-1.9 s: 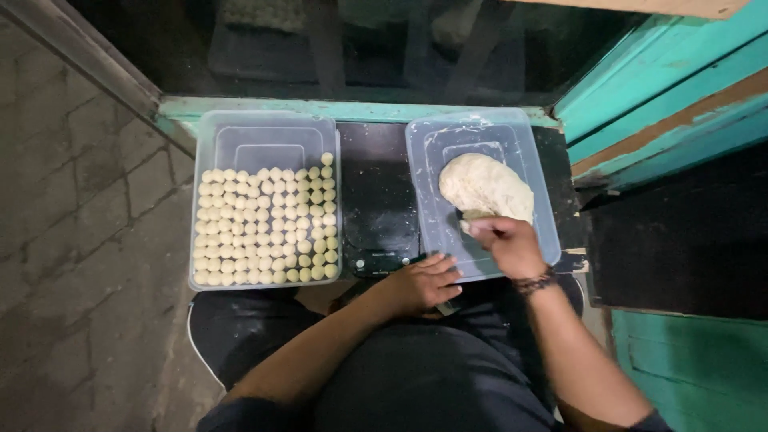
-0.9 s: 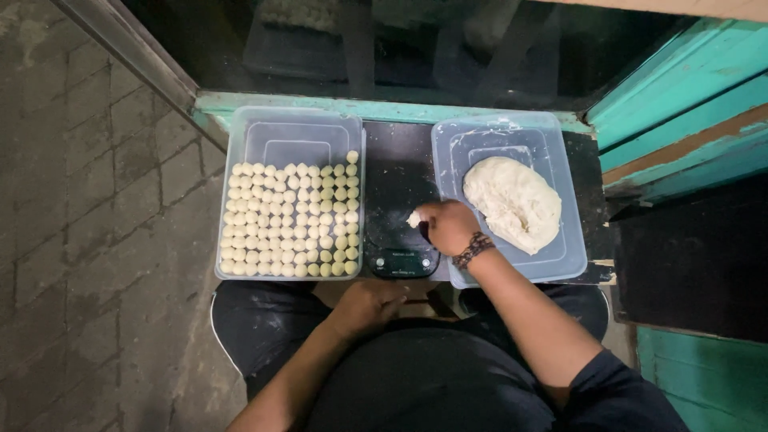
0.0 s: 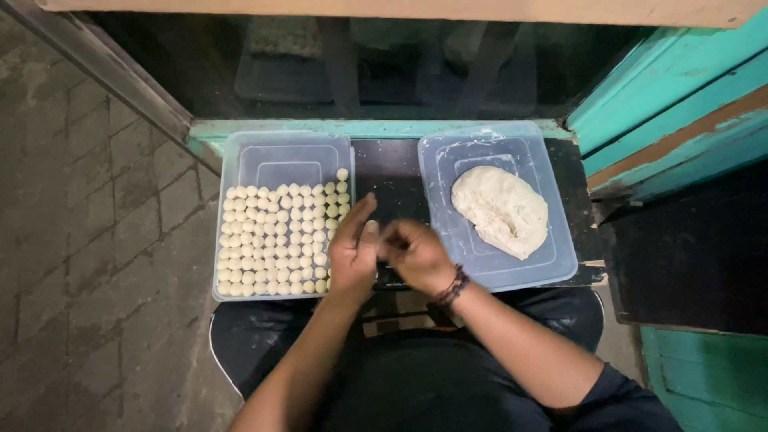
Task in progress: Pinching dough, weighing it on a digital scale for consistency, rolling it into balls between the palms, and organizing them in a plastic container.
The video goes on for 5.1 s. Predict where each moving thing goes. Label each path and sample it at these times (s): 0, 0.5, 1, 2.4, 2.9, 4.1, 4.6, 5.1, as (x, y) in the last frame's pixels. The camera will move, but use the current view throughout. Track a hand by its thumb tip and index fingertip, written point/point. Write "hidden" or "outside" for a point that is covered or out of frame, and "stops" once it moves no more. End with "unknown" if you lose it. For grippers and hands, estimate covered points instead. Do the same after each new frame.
small dough piece rolled into a ball: hidden hidden hidden hidden hidden (410, 243) (381, 219) (356, 197)
left hand: (373, 220)/(375, 203) (460, 293)/(459, 235) (451, 281)/(437, 210) (453, 262)/(431, 203) (451, 299)/(455, 228) (416, 250)/(414, 225) (341, 192)/(340, 184) (334, 183)/(333, 184)
right hand: (382, 245)/(380, 236) (431, 231)/(396, 241) (464, 206)/(395, 196) (442, 219)/(391, 211) (437, 243)/(380, 223) (417, 221)/(397, 225) (433, 227)/(415, 222) (531, 252)/(531, 250)

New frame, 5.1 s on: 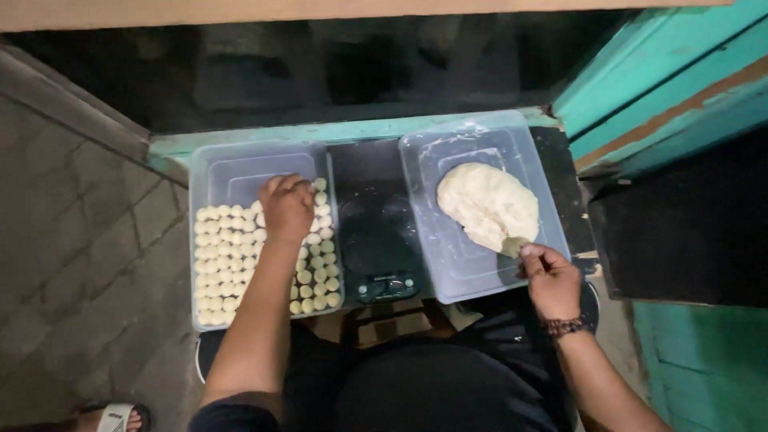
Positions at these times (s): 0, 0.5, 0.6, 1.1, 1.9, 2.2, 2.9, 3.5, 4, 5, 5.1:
small dough piece rolled into a ball: (335, 206) (309, 186) stops
small dough piece rolled into a ball: hidden hidden hidden hidden hidden hidden hidden (509, 221) (390, 248) stops
left hand: (311, 192)/(310, 193) (448, 307)/(451, 282) (452, 326)/(456, 295) (441, 313)/(460, 289) (450, 304)/(463, 290) (450, 306)/(463, 292) (450, 312)/(462, 291) (448, 306)/(464, 290) (428, 333)/(418, 321) (393, 316)/(398, 311) (394, 316)/(399, 309)
right hand: (522, 251)/(521, 249) (502, 232)/(511, 199) (506, 229)/(506, 207) (508, 230)/(506, 219) (515, 223)/(514, 216) (505, 220)/(508, 209) (515, 228)/(515, 218) (515, 220)/(507, 203) (390, 248)/(387, 244) (499, 214)/(500, 209) (493, 214)/(491, 209)

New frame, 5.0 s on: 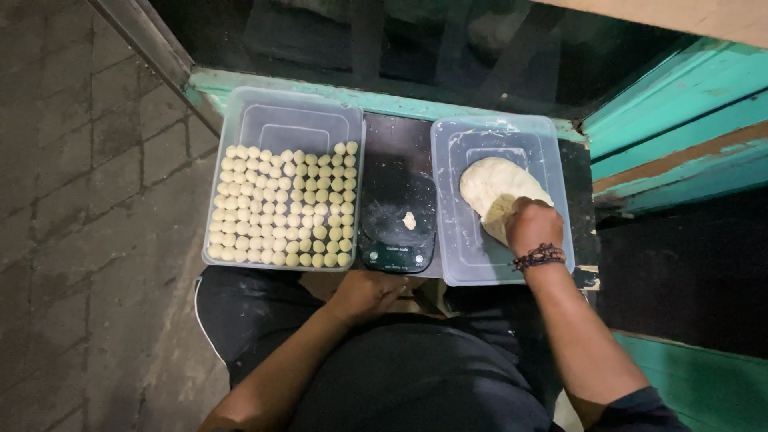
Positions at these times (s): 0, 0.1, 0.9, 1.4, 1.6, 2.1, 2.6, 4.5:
left hand: (404, 286)/(409, 282) (405, 286)/(411, 281) (381, 236)/(384, 222) (381, 206)/(392, 186) (411, 226)/(416, 193) (488, 289)/(493, 204) (509, 334)/(519, 244) (490, 291)/(490, 203)
right hand: (516, 215)/(517, 210) (511, 212)/(510, 208) (410, 218)/(407, 213) (403, 241)/(390, 227) (442, 199)/(408, 209) (505, 197)/(435, 193) (513, 257)/(485, 206) (542, 253)/(507, 196)

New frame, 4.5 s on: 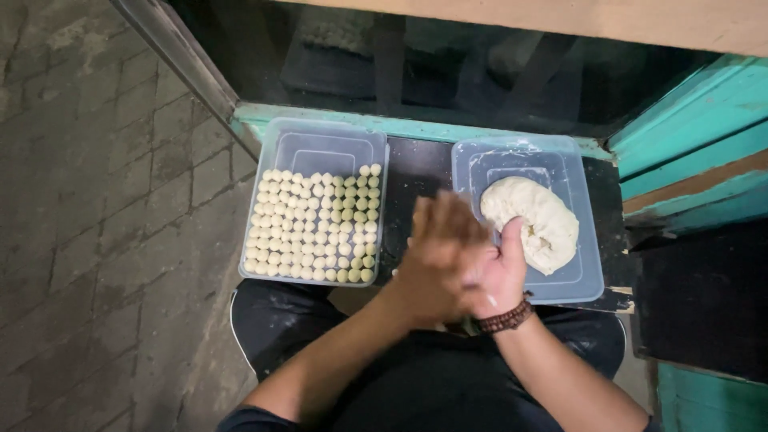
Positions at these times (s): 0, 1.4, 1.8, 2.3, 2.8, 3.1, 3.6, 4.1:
small dough piece rolled into a ball: hidden hidden (436, 247) (387, 196) (360, 180) (348, 172) stops
left hand: (496, 305)/(494, 219) (491, 296)/(487, 213) (454, 265)/(441, 214) (384, 203)/(386, 200) (353, 174)/(350, 179) (412, 204)/(406, 204) (471, 330)/(490, 302) (469, 335)/(495, 302)
right hand: (546, 268)/(510, 212) (500, 295)/(483, 225) (442, 237)/(427, 233) (467, 219)/(442, 215) (554, 252)/(548, 251) (564, 254)/(568, 252) (540, 242)/(549, 234) (544, 244)/(550, 235)

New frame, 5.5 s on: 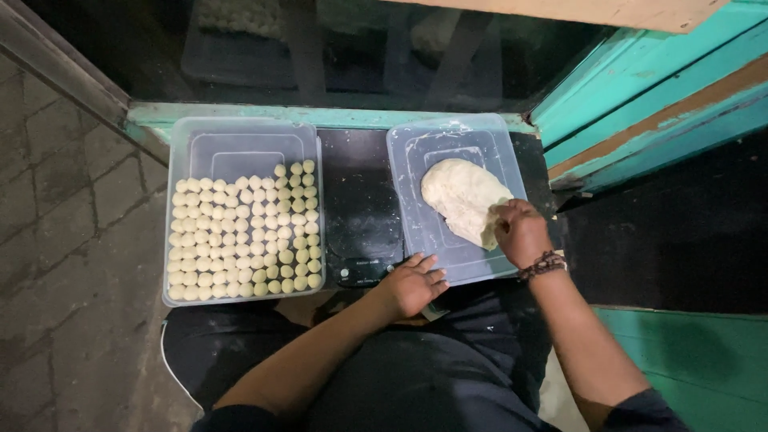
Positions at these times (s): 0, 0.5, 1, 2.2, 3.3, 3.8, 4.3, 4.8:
small pale dough piece: hidden hidden (500, 238) (381, 232) stops
left hand: (429, 296)/(447, 284) (429, 295)/(446, 284) (428, 295)/(447, 284) (440, 314)/(445, 302) (367, 294)/(368, 291) (373, 298)/(374, 296) (371, 295)/(374, 296) (362, 291)/(369, 291)
right hand: (496, 223)/(497, 211) (493, 218)/(500, 217) (499, 238)/(504, 232) (383, 237)/(376, 231) (434, 212)/(433, 204) (471, 188)/(474, 185) (399, 222)/(389, 221) (390, 221)/(383, 219)

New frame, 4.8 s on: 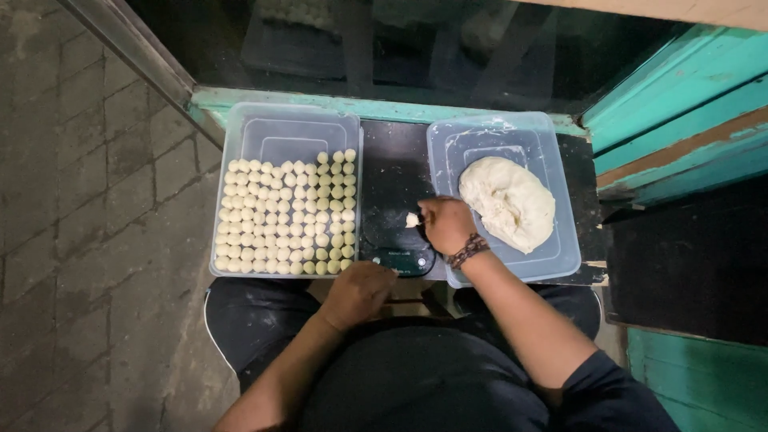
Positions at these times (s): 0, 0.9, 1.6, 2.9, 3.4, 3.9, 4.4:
left hand: (392, 281)/(398, 281) (402, 240)/(399, 202) (464, 276)/(464, 202) (485, 292)/(482, 210) (479, 282)/(458, 198) (484, 287)/(486, 217) (476, 283)/(476, 207)
right hand: (424, 216)/(418, 213) (404, 228)/(393, 225) (447, 224)/(427, 199) (491, 185)/(418, 177) (500, 232)/(460, 212) (491, 249)/(461, 203) (483, 183)/(421, 191)

